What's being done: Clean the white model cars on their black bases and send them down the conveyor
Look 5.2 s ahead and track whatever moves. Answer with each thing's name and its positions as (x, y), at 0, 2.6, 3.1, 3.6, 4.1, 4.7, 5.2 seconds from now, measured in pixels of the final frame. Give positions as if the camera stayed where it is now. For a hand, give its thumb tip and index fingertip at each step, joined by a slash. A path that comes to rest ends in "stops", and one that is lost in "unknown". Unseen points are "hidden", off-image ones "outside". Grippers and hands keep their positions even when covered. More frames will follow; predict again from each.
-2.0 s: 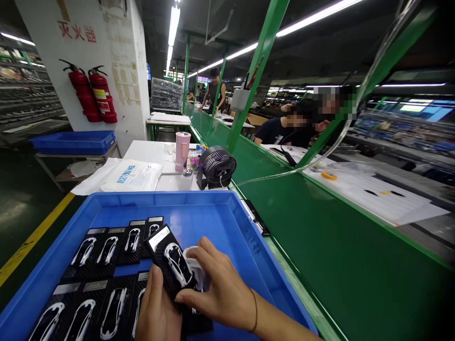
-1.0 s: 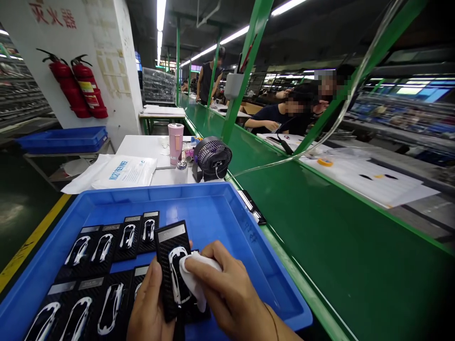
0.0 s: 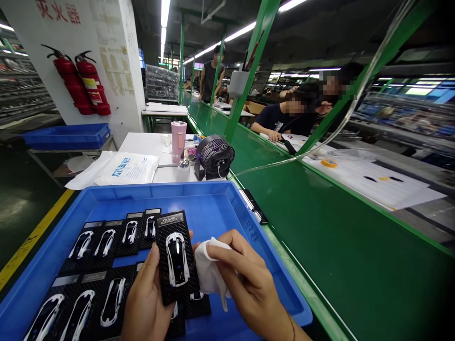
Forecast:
white model car on black base: (176, 259) hidden hidden hidden (176, 261) (183, 270) (181, 267)
white wiping cloth: (211, 268) (193, 171) (186, 162) (184, 152) (201, 274) (209, 289) (208, 286)
right hand: (221, 263)/(206, 249) (187, 158)/(191, 158) (184, 166)/(188, 161) (183, 158)/(186, 156) (210, 269)/(185, 255) (212, 283)/(190, 265) (214, 276)/(193, 260)

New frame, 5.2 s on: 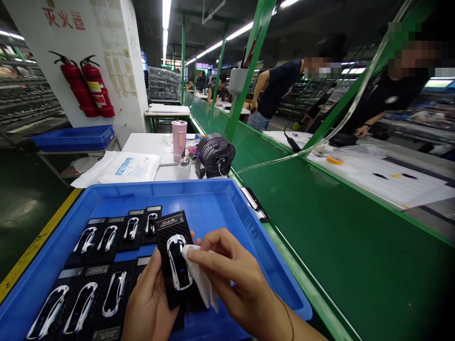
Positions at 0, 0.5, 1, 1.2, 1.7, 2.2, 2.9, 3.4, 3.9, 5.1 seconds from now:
white model car on black base: (178, 260) (180, 257) (178, 256) (179, 260) (179, 261) (179, 262) (184, 290) (178, 294) (171, 297) (171, 261)
white wiping cloth: (200, 276) (192, 258) (207, 285) (204, 290) (203, 283) (219, 285) (222, 254) (207, 251) (222, 272) (221, 274)
left hand: (166, 252)/(176, 239) (169, 248)/(179, 236) (163, 245)/(183, 236) (163, 248)/(184, 238) (170, 255)/(169, 237) (167, 250)/(174, 241) (176, 260)/(194, 265) unknown
right hand: (208, 267)/(185, 250) (202, 271)/(179, 262) (213, 267)/(194, 252) (209, 274)/(189, 256) (213, 277)/(192, 262) (223, 270)/(202, 255) (224, 247)/(202, 235) (219, 255)/(194, 261) (222, 251)/(200, 258) (228, 258)/(211, 241)

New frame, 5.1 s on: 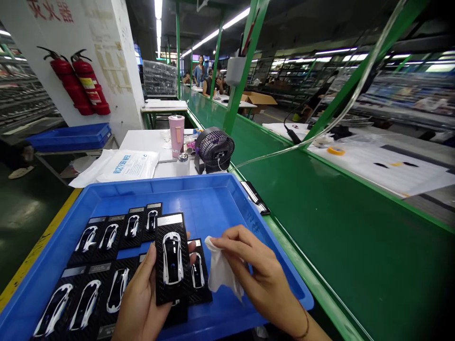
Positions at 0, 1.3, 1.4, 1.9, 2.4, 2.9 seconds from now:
white model car on black base: (172, 258) (164, 250) (164, 250) (164, 252) (166, 251) (169, 255)
white wiping cloth: (222, 269) (208, 278) (205, 279) (195, 284) (195, 277) (191, 268)
left hand: (166, 246)/(177, 237) (143, 244)/(163, 229) (143, 244)/(163, 230) (151, 248)/(166, 240) (150, 247)/(163, 238) (156, 249)/(168, 243)
right hand: (229, 253)/(211, 237) (212, 259)/(195, 247) (212, 259)/(196, 245) (205, 269)/(188, 253) (206, 264)/(187, 251) (203, 267)/(182, 250)

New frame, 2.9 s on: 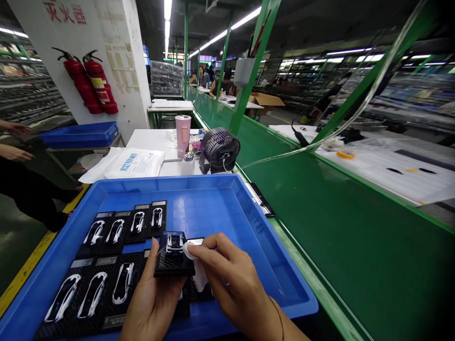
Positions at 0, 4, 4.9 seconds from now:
white model car on black base: (174, 251) (220, 203) (220, 203)
white model car on black base: (156, 218) (161, 226) (182, 261)
white wiping cloth: (198, 263) (184, 230) (208, 273)
left hand: (162, 245)/(174, 239) (135, 245)/(146, 237) (159, 256)/(166, 250)
right hand: (209, 263)/(189, 246) (171, 234)/(180, 228) (209, 265)/(197, 244)

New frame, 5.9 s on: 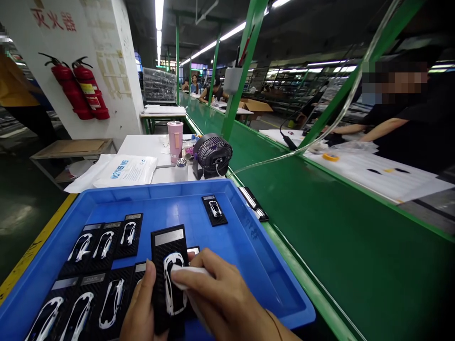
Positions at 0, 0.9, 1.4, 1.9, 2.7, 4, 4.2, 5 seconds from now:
white model car on black base: (173, 280) (180, 304) (172, 315) (163, 311) (169, 274) (168, 272) (166, 270) (178, 304)
white wiping cloth: (191, 282) (210, 262) (193, 250) (209, 265) (189, 296) (190, 286) (188, 286) (200, 254)
left hand: (152, 262)/(168, 258) (171, 266)/(200, 283) (172, 276)/(196, 307) (164, 272)/(190, 299) (163, 256)/(176, 250) (162, 262)/(160, 251) (156, 261)/(154, 250) (174, 264)/(200, 282)
right hand: (195, 291)/(175, 276) (212, 253)/(190, 245) (204, 256)/(180, 261) (210, 262)/(189, 273) (187, 296)/(164, 286) (191, 291)/(174, 280) (190, 292)/(172, 279) (203, 248)/(181, 245)

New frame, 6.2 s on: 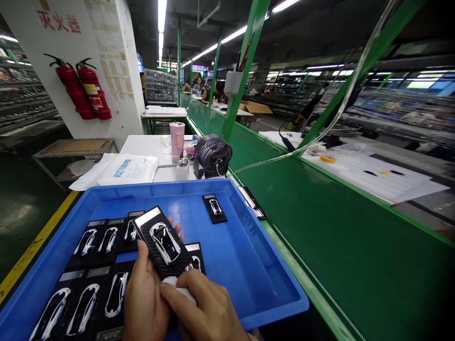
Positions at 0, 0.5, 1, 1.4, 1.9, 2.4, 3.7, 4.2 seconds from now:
white model car on black base: (164, 243) (168, 248) (175, 252) (177, 243) (196, 212) (200, 212) (210, 206) (210, 206)
white model car on black base: (195, 267) (195, 267) (195, 267) (195, 267) (195, 267) (195, 267) (195, 267) (203, 260)
white wiping cloth: (179, 290) (197, 287) (224, 285) (237, 283) (247, 280) (246, 277) hidden hidden
left hand: (151, 243)/(170, 227) (155, 244)/(173, 230) (162, 245)/(178, 231) (168, 230)/(181, 227) (193, 200)/(195, 204) (196, 204)/(193, 201) (107, 254)/(118, 243) (133, 260)/(145, 260)
right hand: (176, 298)/(164, 285) (198, 295)/(183, 278) (229, 261)/(221, 260) (238, 263)/(229, 264) (249, 264)/(240, 264) (248, 262)/(239, 264) (194, 292)/(209, 279) (211, 272)/(219, 270)

